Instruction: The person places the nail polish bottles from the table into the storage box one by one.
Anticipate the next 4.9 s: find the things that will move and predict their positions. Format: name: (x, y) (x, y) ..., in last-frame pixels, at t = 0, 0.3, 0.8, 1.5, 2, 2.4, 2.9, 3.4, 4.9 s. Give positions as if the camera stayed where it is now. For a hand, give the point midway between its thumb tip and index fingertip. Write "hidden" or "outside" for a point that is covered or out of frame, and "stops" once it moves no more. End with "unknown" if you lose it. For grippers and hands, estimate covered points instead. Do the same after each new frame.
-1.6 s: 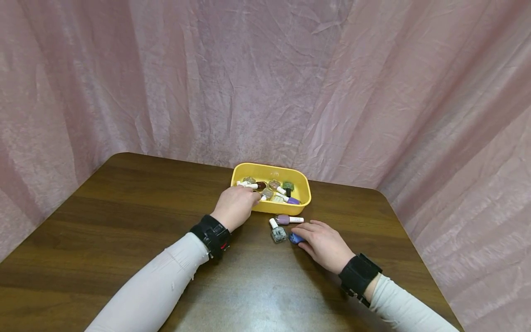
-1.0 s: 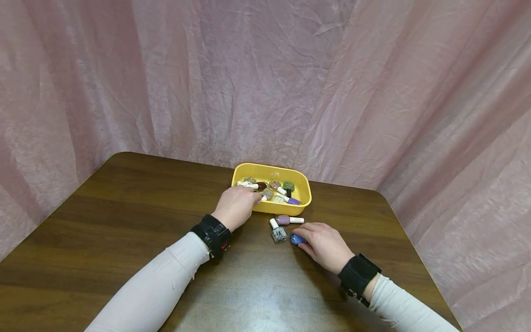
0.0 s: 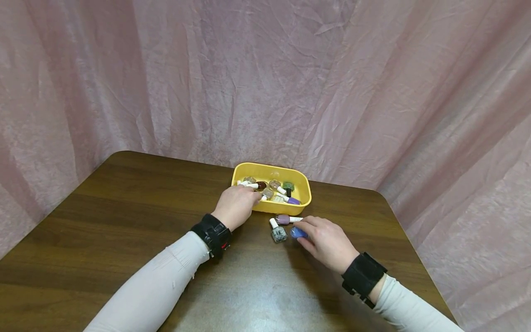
blue nail polish bottle: (299, 233) (300, 226) (298, 211) (294, 195) (291, 185) (287, 182) (286, 180) (286, 182) (285, 185)
right hand: (292, 232) (293, 226) (292, 211) (286, 195) (286, 185) stops

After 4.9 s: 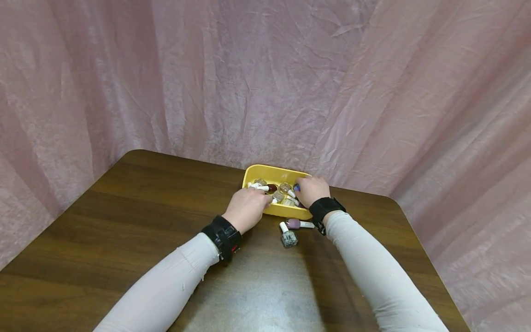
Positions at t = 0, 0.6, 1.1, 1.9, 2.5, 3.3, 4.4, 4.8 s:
right hand: (293, 188) (292, 188) (292, 186) (291, 192) (294, 203) (296, 217) (289, 230) (284, 236)

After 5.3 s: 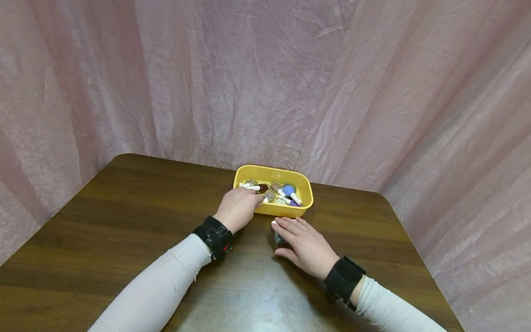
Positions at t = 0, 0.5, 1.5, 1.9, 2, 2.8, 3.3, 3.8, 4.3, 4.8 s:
gray glitter nail polish bottle: (279, 237) (279, 237) (280, 238) (280, 239) (280, 239) (281, 239) (284, 240) (285, 235) (292, 220) (294, 208)
right hand: (272, 237) (272, 239) (275, 239) (276, 240) (276, 240) (276, 240) (280, 240) (281, 235) (288, 222) (291, 210)

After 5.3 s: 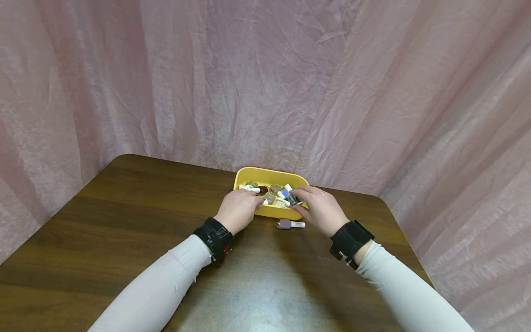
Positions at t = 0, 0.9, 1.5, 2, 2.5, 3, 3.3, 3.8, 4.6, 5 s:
gray glitter nail polish bottle: (294, 198) (286, 193) (281, 195) stops
right hand: (289, 200) (281, 194) (277, 196) (276, 199) (275, 200) (275, 201) (275, 200) (276, 194) (277, 197) (278, 199)

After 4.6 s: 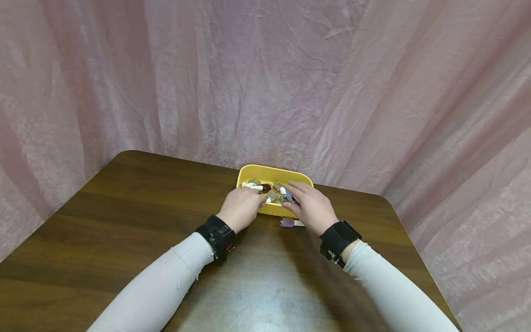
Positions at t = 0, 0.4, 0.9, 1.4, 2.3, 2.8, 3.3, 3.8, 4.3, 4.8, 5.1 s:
right hand: (281, 195) (282, 198) (286, 205) (290, 212) (290, 228) (288, 231) (286, 230) (285, 229) stops

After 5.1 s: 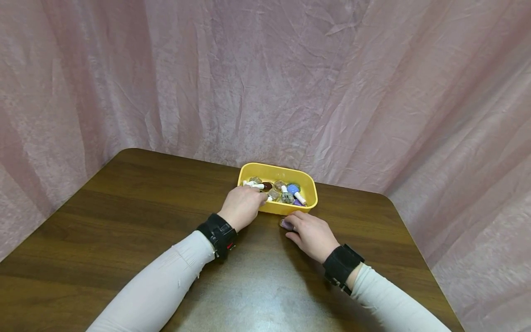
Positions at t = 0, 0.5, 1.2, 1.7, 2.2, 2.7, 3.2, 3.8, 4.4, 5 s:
mauve nail polish bottle: (287, 224) (285, 226) (285, 228) (286, 231) (289, 230) (291, 218) (295, 201) (296, 187) (294, 184) (291, 187)
right hand: (282, 229) (281, 229) (280, 228) (281, 231) (283, 230) (285, 219) (287, 202) (290, 186) stops

